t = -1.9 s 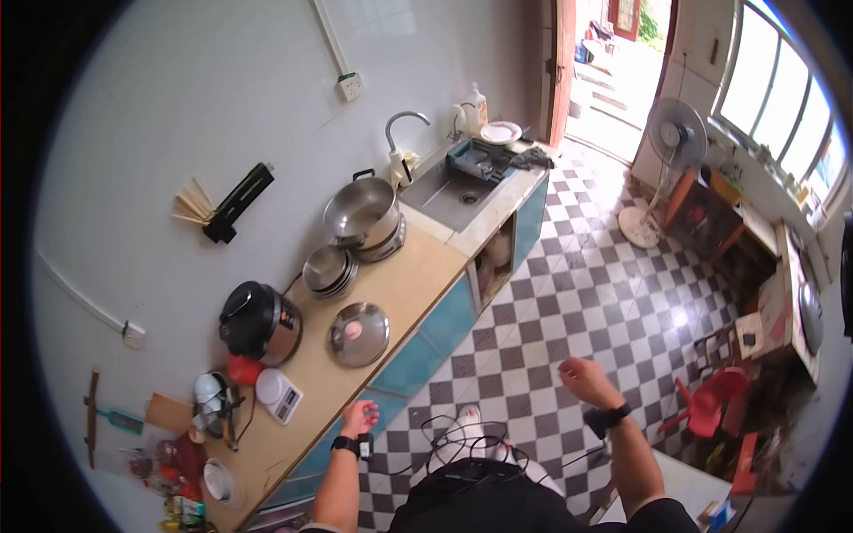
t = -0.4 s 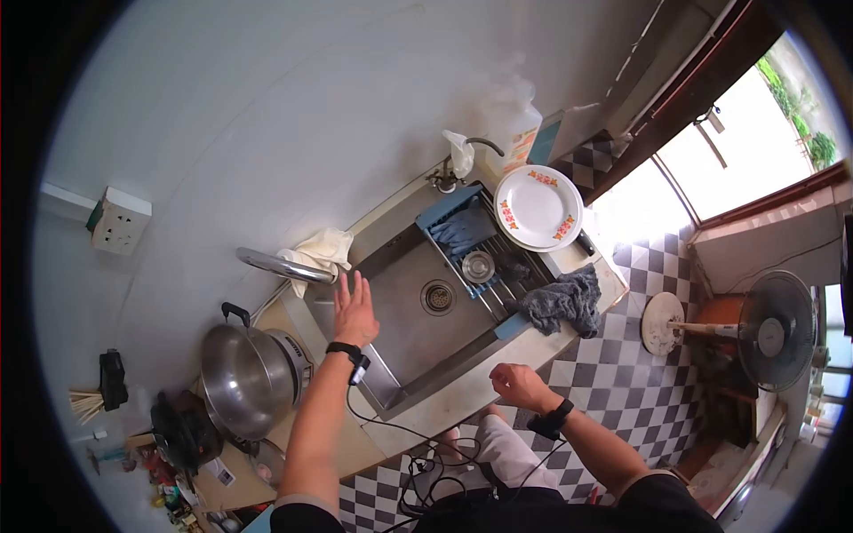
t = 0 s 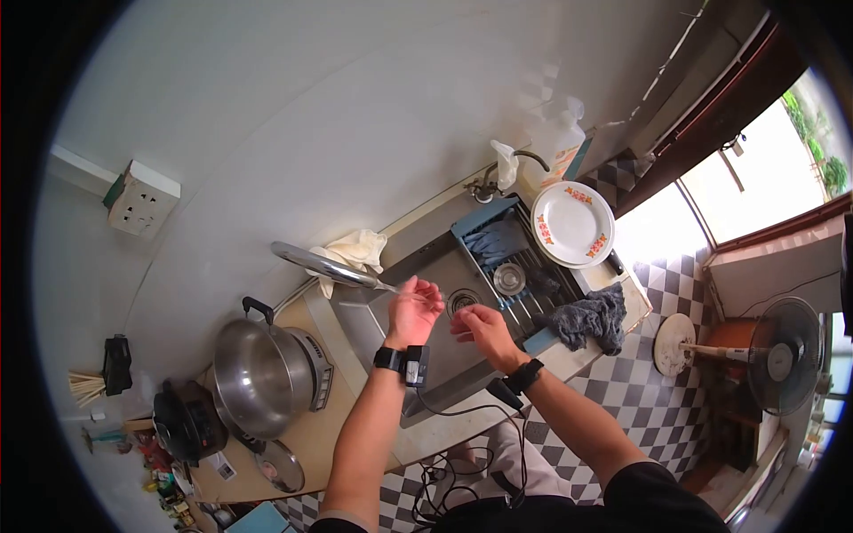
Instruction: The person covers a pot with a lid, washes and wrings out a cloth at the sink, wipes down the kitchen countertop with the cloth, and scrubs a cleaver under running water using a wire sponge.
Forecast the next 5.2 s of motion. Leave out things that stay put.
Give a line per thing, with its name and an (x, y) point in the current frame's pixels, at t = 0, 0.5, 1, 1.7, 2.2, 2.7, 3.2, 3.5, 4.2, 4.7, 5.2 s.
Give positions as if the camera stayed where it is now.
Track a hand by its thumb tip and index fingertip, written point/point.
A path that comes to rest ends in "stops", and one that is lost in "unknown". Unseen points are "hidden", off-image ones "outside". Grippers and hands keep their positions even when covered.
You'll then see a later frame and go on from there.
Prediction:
steel pot lid with pink knob: (279, 465) (279, 465) (279, 465) (279, 465) (279, 465) (279, 465) (279, 465) (279, 465) (279, 465) (281, 463) (229, 497)
left hand: (413, 277)/(423, 287) (418, 283)/(422, 287) (377, 265)/(386, 263) (432, 264)/(434, 265) (395, 371)/(396, 365) (410, 336)/(410, 325) (376, 269)/(380, 263) (400, 319)/(397, 310) (295, 472)/(286, 471) (275, 475)/(267, 470) (226, 520)/(224, 506)
right hand: (465, 312)/(456, 317) (424, 278)/(413, 285) (432, 295)/(425, 296) (409, 281)/(397, 286) (443, 319)/(447, 316) (444, 339)/(442, 344) (485, 364)/(484, 364) (445, 369)/(443, 373) (480, 363)/(484, 351) (431, 439)/(435, 429) (298, 504)/(298, 494)

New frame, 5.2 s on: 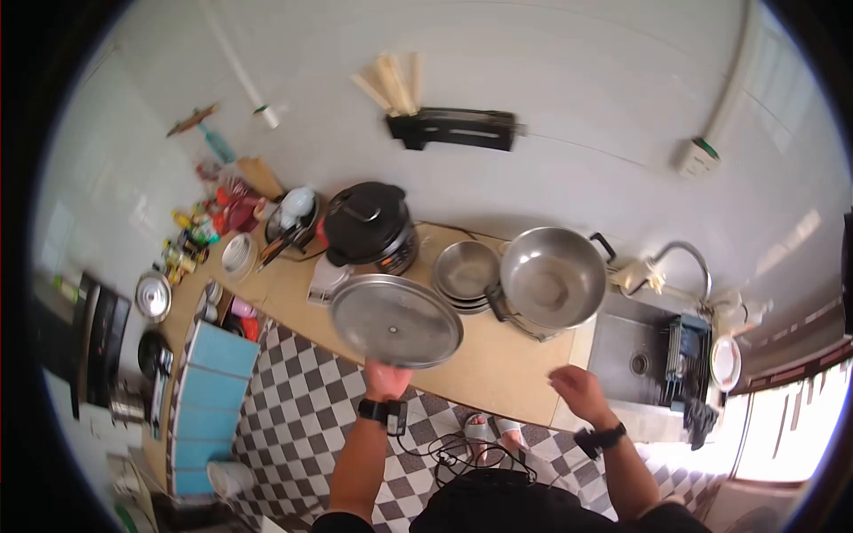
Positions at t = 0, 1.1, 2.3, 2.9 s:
steel pot lid with pink knob: (396, 322) (603, 303) (539, 282) (539, 282)
left hand: (385, 337)/(399, 324) (583, 314)/(590, 302) (367, 388)/(374, 385) (275, 417)/(279, 413)
right hand: (555, 382)/(552, 375) (624, 305)/(632, 289) (473, 340)/(479, 331) (430, 303)/(435, 304)

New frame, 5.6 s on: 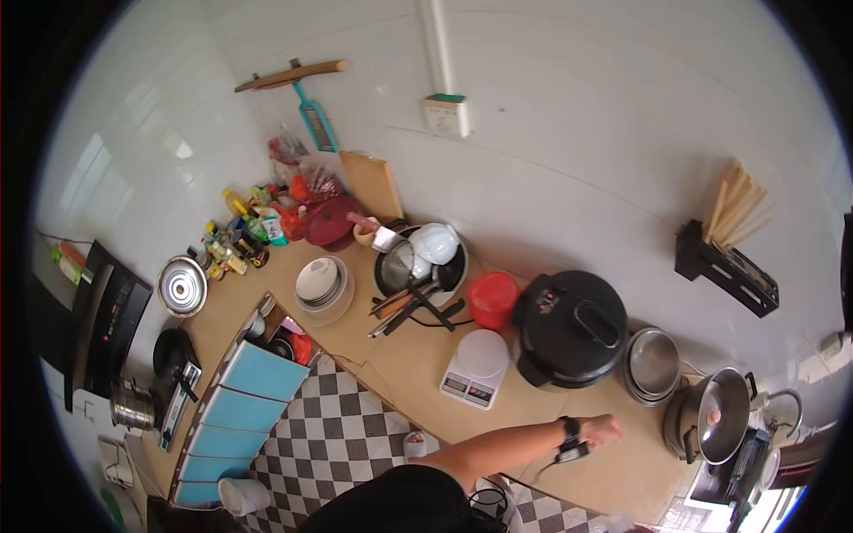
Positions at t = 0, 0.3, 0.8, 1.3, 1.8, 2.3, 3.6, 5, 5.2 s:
stack of white plates and bowls: (321, 286) (321, 286) (321, 286) (321, 286) (321, 286) (321, 286) (308, 305) (506, 409) (495, 403)
translucent plastic scraper: hidden (509, 464) (431, 443) (382, 271) (393, 267) stops
long black-handled ladle: (431, 308) (431, 308) (419, 298) (356, 276) (356, 264) (363, 285) (358, 291) stops
left hand: (607, 443)/(605, 448) (486, 377)/(488, 380) (439, 301)/(441, 308) (348, 281)/(344, 291) (344, 275)/(346, 286) (356, 299)/(357, 313) (313, 299)/(317, 291) (484, 401)/(486, 388) (472, 404)/(473, 392)
right hand: outside/(613, 529) (522, 475)/(522, 479) (439, 466)/(442, 469) (385, 276)/(390, 283) (388, 278)/(392, 281) (393, 289)/(395, 288) (319, 319)/(341, 339) (522, 434)/(533, 432) (527, 440)/(541, 443)

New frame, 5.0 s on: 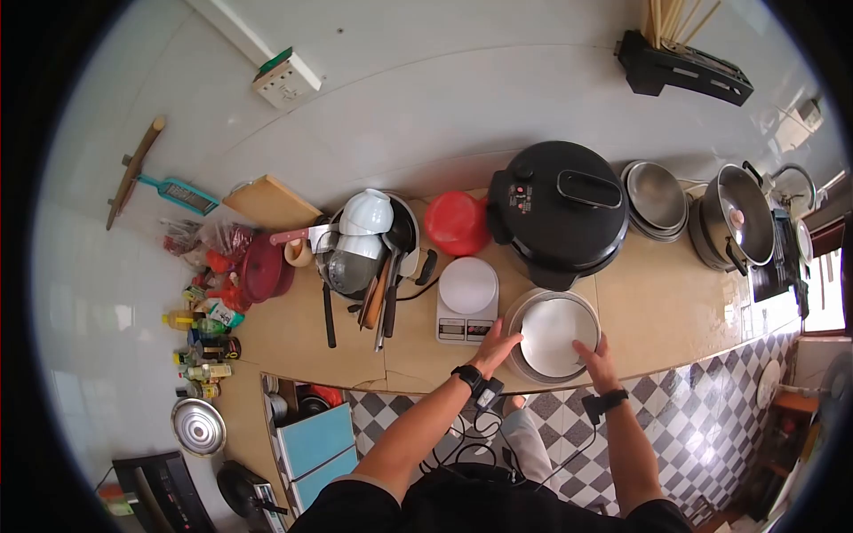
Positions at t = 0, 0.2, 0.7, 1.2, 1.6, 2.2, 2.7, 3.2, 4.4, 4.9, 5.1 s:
bright red plastic scoop: (456, 223) (456, 223) (456, 223) (456, 223) (449, 224) (432, 209) (342, 213) (349, 206) (373, 204) stops
dark red plastic lid: (263, 265) (263, 265) (263, 265) (263, 265) (263, 265) (263, 265) (263, 265) (263, 265) (263, 265) (256, 304) (250, 314)
dark red basin holding steel bowls: (272, 269) (272, 269) (272, 269) (272, 269) (272, 269) (272, 269) (272, 269) (272, 269) (272, 269) (260, 306) (252, 313)
left hand: (522, 335)/(512, 319) (513, 346)/(504, 332) (357, 358)/(359, 370) (307, 373)/(311, 375) (300, 411)/(303, 409) (287, 368)/(289, 363) (290, 361)/(292, 357) (293, 385)/(299, 384) (263, 311)/(268, 318) (257, 327)/(257, 337) (251, 313)/(248, 313)
right hand: (579, 342)/(586, 331) (586, 344)/(599, 336) (525, 408)/(520, 409) (418, 302)/(413, 249) (449, 256)/(426, 200) (428, 238)/(418, 168) (321, 242)/(337, 180) (336, 223)/(338, 191) (468, 525)/(473, 521) (448, 529)/(449, 528) (445, 524)/(446, 522)

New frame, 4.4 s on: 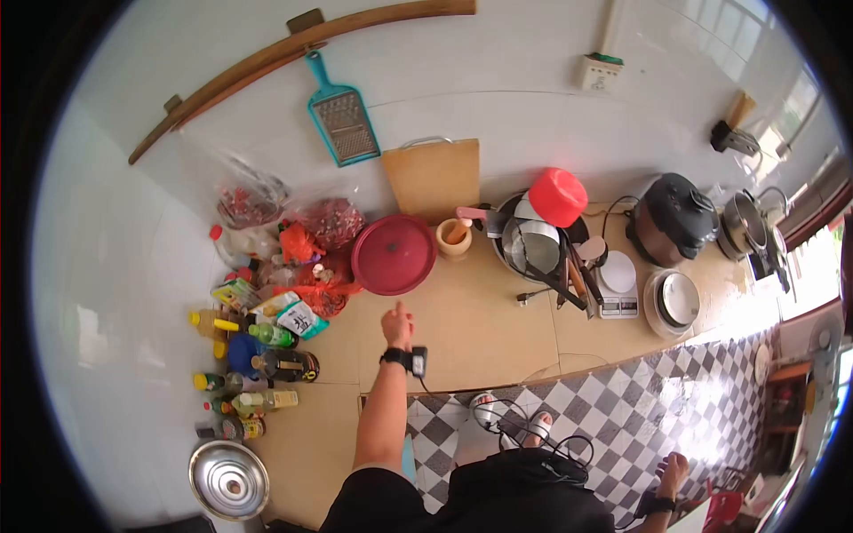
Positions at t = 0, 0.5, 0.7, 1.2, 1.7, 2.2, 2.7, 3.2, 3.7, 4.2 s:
dark red plastic lid: (393, 253) (405, 293) (408, 301) (324, 291) (402, 301) (403, 294) (408, 292) (405, 288) (411, 259) (628, 324)
dark red basin holding steel bowls: (393, 259) (403, 297) (406, 301) (406, 301) (406, 301) (406, 301) (406, 301) (400, 292) (403, 261) hidden
left hand: (403, 304)/(408, 314) (398, 325)/(394, 338) (408, 300)/(395, 302) (304, 287)/(310, 282) (400, 296)/(393, 296) (400, 290)/(394, 288) (405, 292)/(400, 286) (420, 318)/(409, 314) (416, 300)/(404, 274) (642, 336)/(630, 353)
right hand: (672, 454)/(670, 453) (624, 496)/(621, 496) (625, 489)/(622, 488) (630, 472)/(627, 471) (627, 471)/(624, 471) (621, 490)/(617, 489) (615, 483)/(611, 482) (612, 487)/(609, 487) (615, 507)/(610, 507) (668, 505)/(664, 506)

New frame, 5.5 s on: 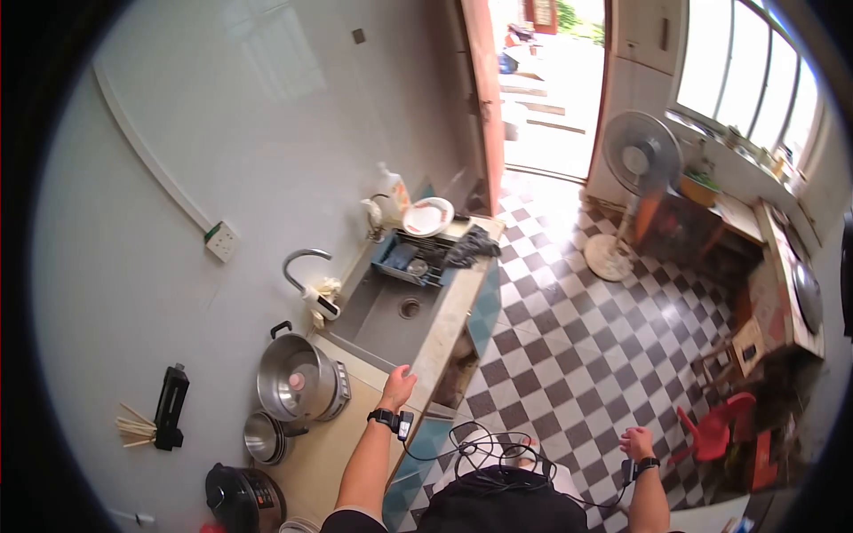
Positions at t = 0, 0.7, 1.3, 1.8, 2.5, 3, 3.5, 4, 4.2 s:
dark gray cloth: (471, 247) (471, 247) (464, 247) (387, 270) (394, 315) (388, 314) (367, 307) (374, 306) (385, 315)
left hand: (414, 374)/(407, 366) (352, 292)/(340, 286) (414, 297)/(414, 299) (379, 276)/(388, 276) (383, 316)/(397, 315) (373, 321)/(374, 325) (359, 314)/(371, 321) (370, 309)/(380, 304) (372, 312)/(381, 311)
right hand: (628, 432)/(627, 430) (546, 273)/(549, 276) (478, 247)/(482, 242) (391, 256)/(382, 252) (381, 292)/(383, 299) (384, 292)/(393, 293) (366, 292)/(371, 298) (366, 297)/(370, 296) (375, 295)/(381, 295)

